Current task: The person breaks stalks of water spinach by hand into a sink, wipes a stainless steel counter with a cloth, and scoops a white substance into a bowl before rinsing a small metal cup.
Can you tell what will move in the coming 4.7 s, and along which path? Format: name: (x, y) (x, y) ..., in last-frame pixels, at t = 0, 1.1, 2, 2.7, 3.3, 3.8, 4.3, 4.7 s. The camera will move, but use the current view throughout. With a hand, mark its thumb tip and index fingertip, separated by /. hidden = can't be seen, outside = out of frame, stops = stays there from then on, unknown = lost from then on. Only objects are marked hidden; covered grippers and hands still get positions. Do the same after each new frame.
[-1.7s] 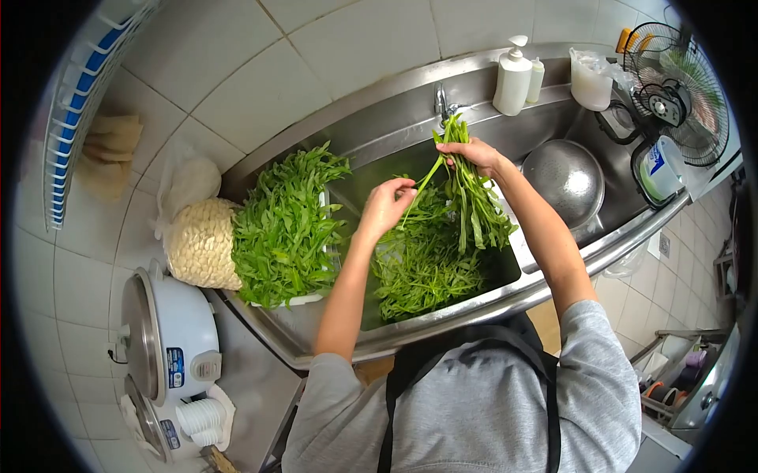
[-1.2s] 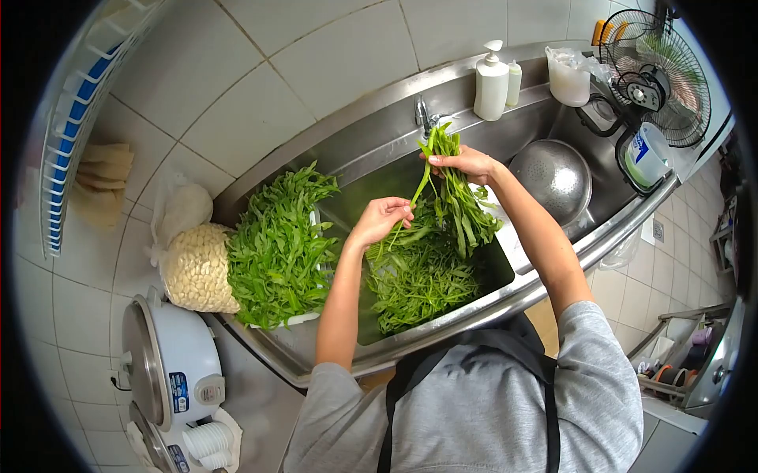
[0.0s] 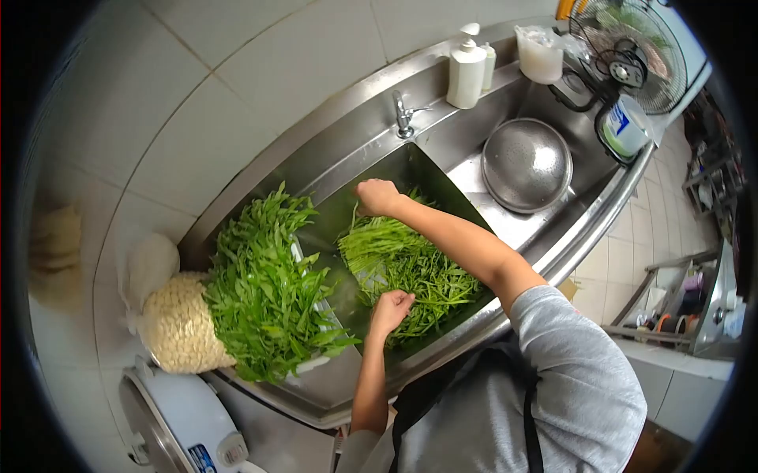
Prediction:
chrome faucet handle: (417, 111) (435, 108) (419, 115) (419, 115) hidden hidden hidden hidden
left hand: (413, 297)/(412, 292) (430, 163)/(434, 164) (513, 134)/(504, 132) (590, 175)/(576, 168) (651, 211)/(651, 200) (689, 195)/(686, 195) (668, 183)/(664, 183) (682, 172)/(679, 172)
right hand: (365, 213)/(357, 186) (436, 112)/(437, 99) (503, 120)/(498, 134) (623, 172)/(619, 162) (673, 192)/(672, 184) (712, 196)/(712, 191) unknown

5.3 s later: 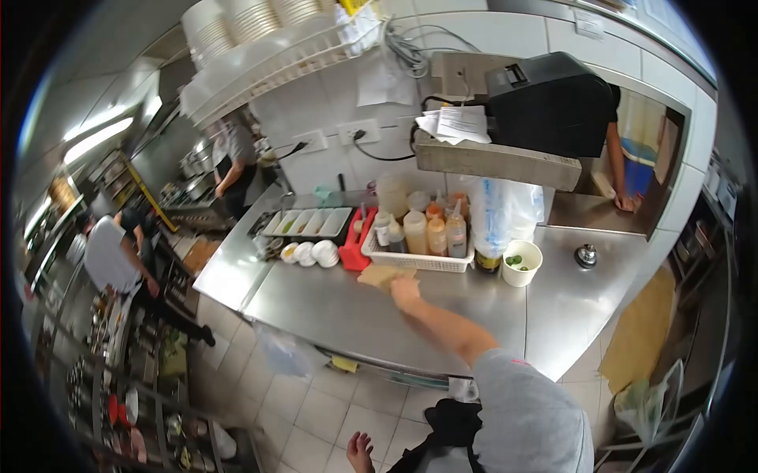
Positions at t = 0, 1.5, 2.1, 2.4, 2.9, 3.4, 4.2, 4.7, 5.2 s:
tan wiping cloth: (384, 277) (307, 315) (370, 330) (354, 325) (345, 320) (344, 309) (358, 312) (413, 340) (514, 308)
left hand: (359, 438)/(357, 433) (329, 313)/(338, 305) (390, 328)/(389, 314) (364, 305)/(366, 294) (340, 304)/(352, 295) (349, 300)/(352, 280) (372, 316)/(376, 292) (428, 329)/(436, 312) (434, 356)/(441, 348)
right hand: (393, 284)/(394, 283) (299, 300)/(299, 298) (367, 290)/(361, 294) (363, 287)/(369, 291) (356, 274)/(348, 276) (366, 313)/(379, 304) (376, 307)/(356, 305) (436, 305)/(431, 309) (538, 288)/(554, 293)

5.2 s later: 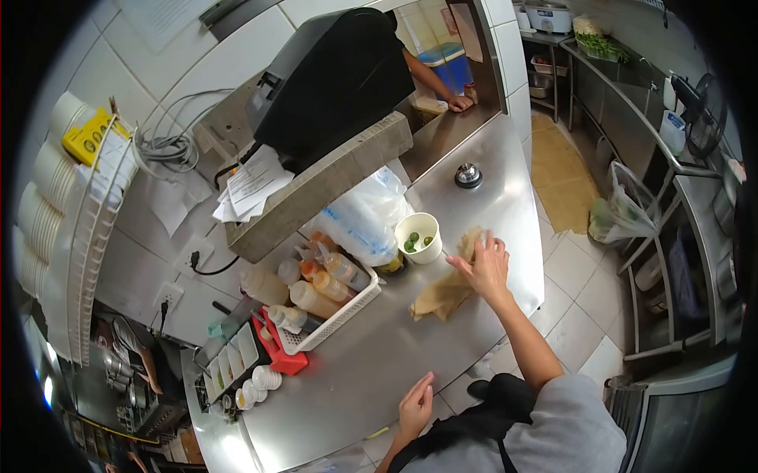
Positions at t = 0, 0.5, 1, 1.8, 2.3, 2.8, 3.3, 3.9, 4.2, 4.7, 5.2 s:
tan wiping cloth: (451, 285) (482, 223) (458, 192) (474, 279) (353, 362) (273, 472) (228, 440) outside (244, 432) (264, 439) (288, 412)
chrome service bell: (468, 175) (468, 175) (425, 193) (413, 197) hidden hidden hidden hidden hidden hidden hidden
left hand: (428, 382)/(427, 371) (399, 378)/(400, 370) (397, 378)/(397, 372) (391, 385)/(393, 377) (362, 467)/(358, 460) outside outside outside outside outside outside
right hand: (455, 251)/(472, 240) (467, 206)/(486, 181) (424, 186)/(431, 167) (446, 296)/(454, 270) (316, 387)/(317, 359) outside (213, 445)/(208, 431) outside (237, 449)/(233, 449) (259, 454)/(252, 445) (239, 452)/(237, 446)

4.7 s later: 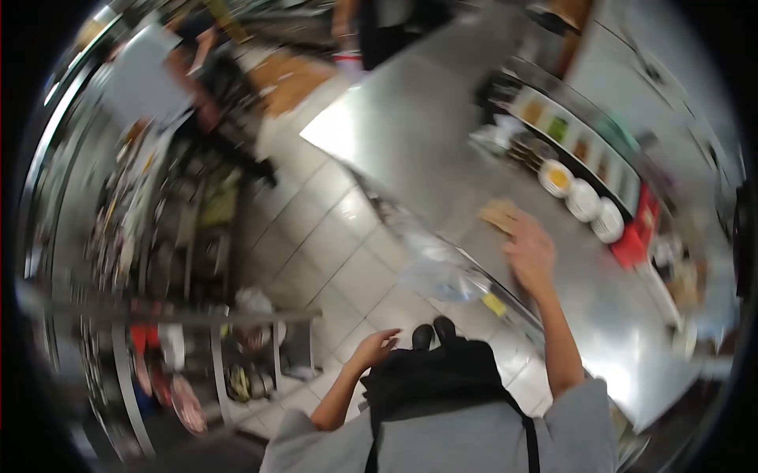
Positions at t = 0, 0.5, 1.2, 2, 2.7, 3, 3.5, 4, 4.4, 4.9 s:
tan wiping cloth: (505, 220) (568, 255) (568, 255) (568, 255) (568, 255) (568, 255) (568, 255) (568, 255) (568, 255) (561, 254)
large white plate: hidden hidden hidden hidden hidden hidden (179, 163) (190, 159) (227, 132) (325, 139)
left hand: (394, 334)/(396, 325) (355, 348)/(354, 344) (228, 248)/(231, 248) (196, 191)/(198, 190) (192, 187)/(194, 185) (192, 186)/(194, 185) (186, 184)/(187, 185) (177, 179)/(186, 175) (198, 149)/(210, 144) (274, 139)/(284, 138)
right hand: (514, 242)/(515, 222) (508, 212)/(512, 204) (248, 194)/(249, 188) (185, 151)/(184, 149) (186, 146)/(185, 145) (183, 150)/(182, 150) (185, 167)/(183, 167) (202, 162)/(198, 162) (267, 135)/(266, 123) (565, 224)/(581, 237)

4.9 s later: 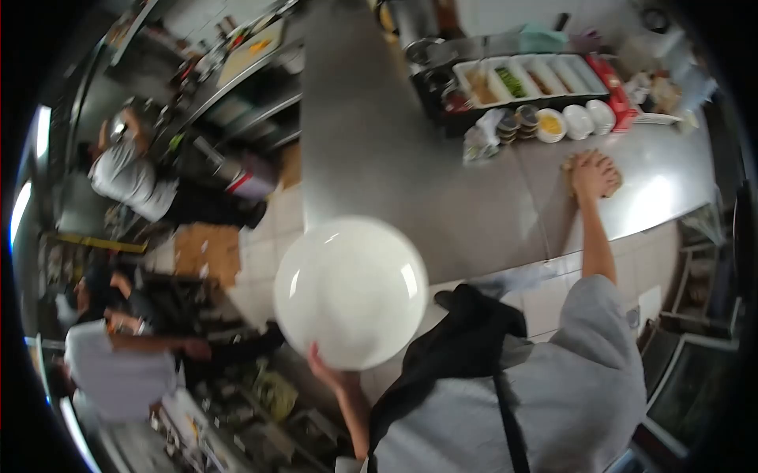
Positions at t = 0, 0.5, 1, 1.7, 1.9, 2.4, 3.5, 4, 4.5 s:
tan wiping cloth: (592, 175) (589, 293) (717, 238) (712, 206) (697, 173) (692, 165) (664, 171) (663, 163) (687, 173)
large white plate: (351, 293) (525, 267) (625, 267) (642, 203) (640, 192) (636, 215) (553, 192) stops
left hand: (314, 345)/(315, 330) (493, 333)/(481, 310) (604, 304)/(599, 283) (654, 244)/(637, 237) (654, 234)/(634, 229) (629, 243)/(616, 241) (528, 259)/(502, 266) (568, 274)/(559, 271) (702, 218)/(701, 225)
right hand: (585, 155)/(600, 151) (514, 302)/(501, 273) (672, 191)/(654, 187) (677, 197)/(668, 205) (666, 179)/(653, 176) (673, 173)/(662, 172) (647, 175)/(647, 156) (658, 175)/(658, 157) (713, 274)/(713, 274)

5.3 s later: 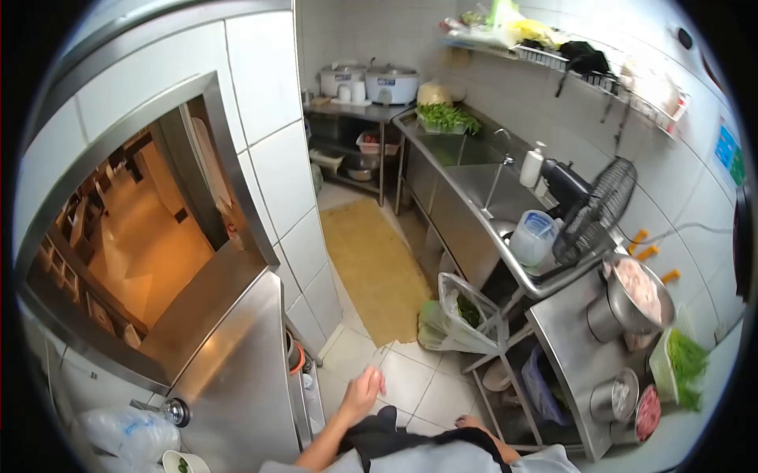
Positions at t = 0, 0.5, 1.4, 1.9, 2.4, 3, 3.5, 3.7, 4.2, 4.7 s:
left hand: (377, 371)/(380, 378) (393, 231)/(392, 233) (333, 132)/(333, 134) (315, 117)/(315, 120) (297, 88)/(296, 90) (304, 90)/(301, 88) (299, 87)/(297, 84) stops
right hand: (453, 420)/(455, 419) (475, 314)/(477, 317) (380, 160)/(381, 163) (335, 104)/(335, 106) (308, 87)/(311, 87) (312, 86)/(313, 87) (312, 84)/(314, 84) (311, 81)/(312, 82) (311, 84)/(312, 85) (316, 90)/(317, 88)

